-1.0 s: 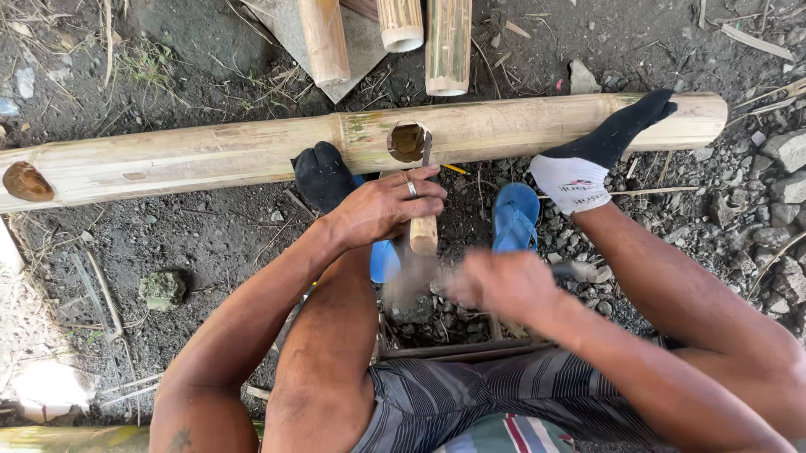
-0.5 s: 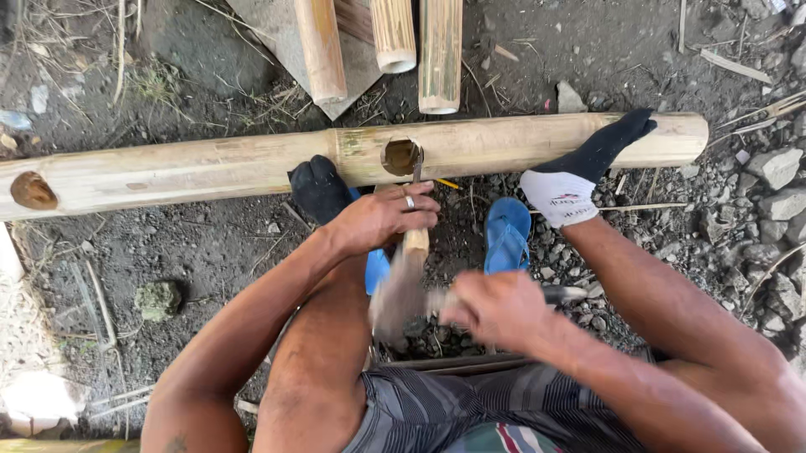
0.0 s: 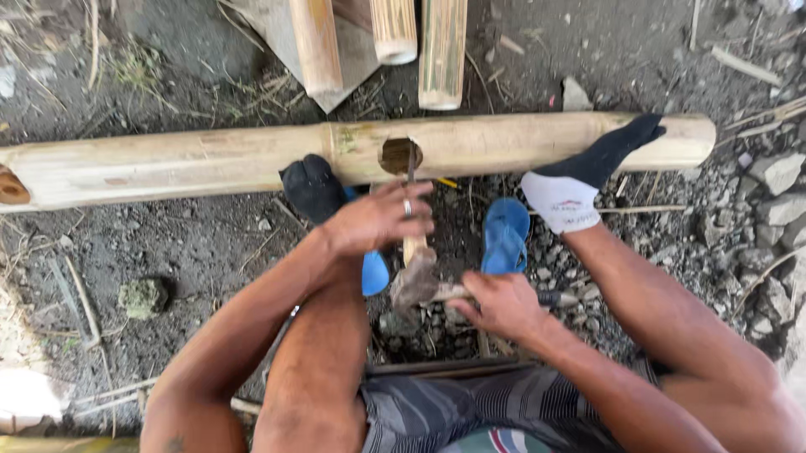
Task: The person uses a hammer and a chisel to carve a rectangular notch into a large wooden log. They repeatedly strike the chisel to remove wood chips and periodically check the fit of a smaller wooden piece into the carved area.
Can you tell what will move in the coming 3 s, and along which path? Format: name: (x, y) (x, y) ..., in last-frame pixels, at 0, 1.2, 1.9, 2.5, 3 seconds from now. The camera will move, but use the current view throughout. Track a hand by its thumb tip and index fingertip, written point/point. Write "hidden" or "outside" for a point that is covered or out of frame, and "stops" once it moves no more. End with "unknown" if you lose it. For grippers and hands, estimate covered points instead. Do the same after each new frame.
claw hammer with wooden handle: (466, 291) (460, 364) (455, 285) (471, 310) (471, 283)
right hand: (450, 304)/(473, 289) (441, 348)/(465, 325) (436, 300)/(460, 290) (455, 328)/(483, 312) (453, 306)/(481, 297)

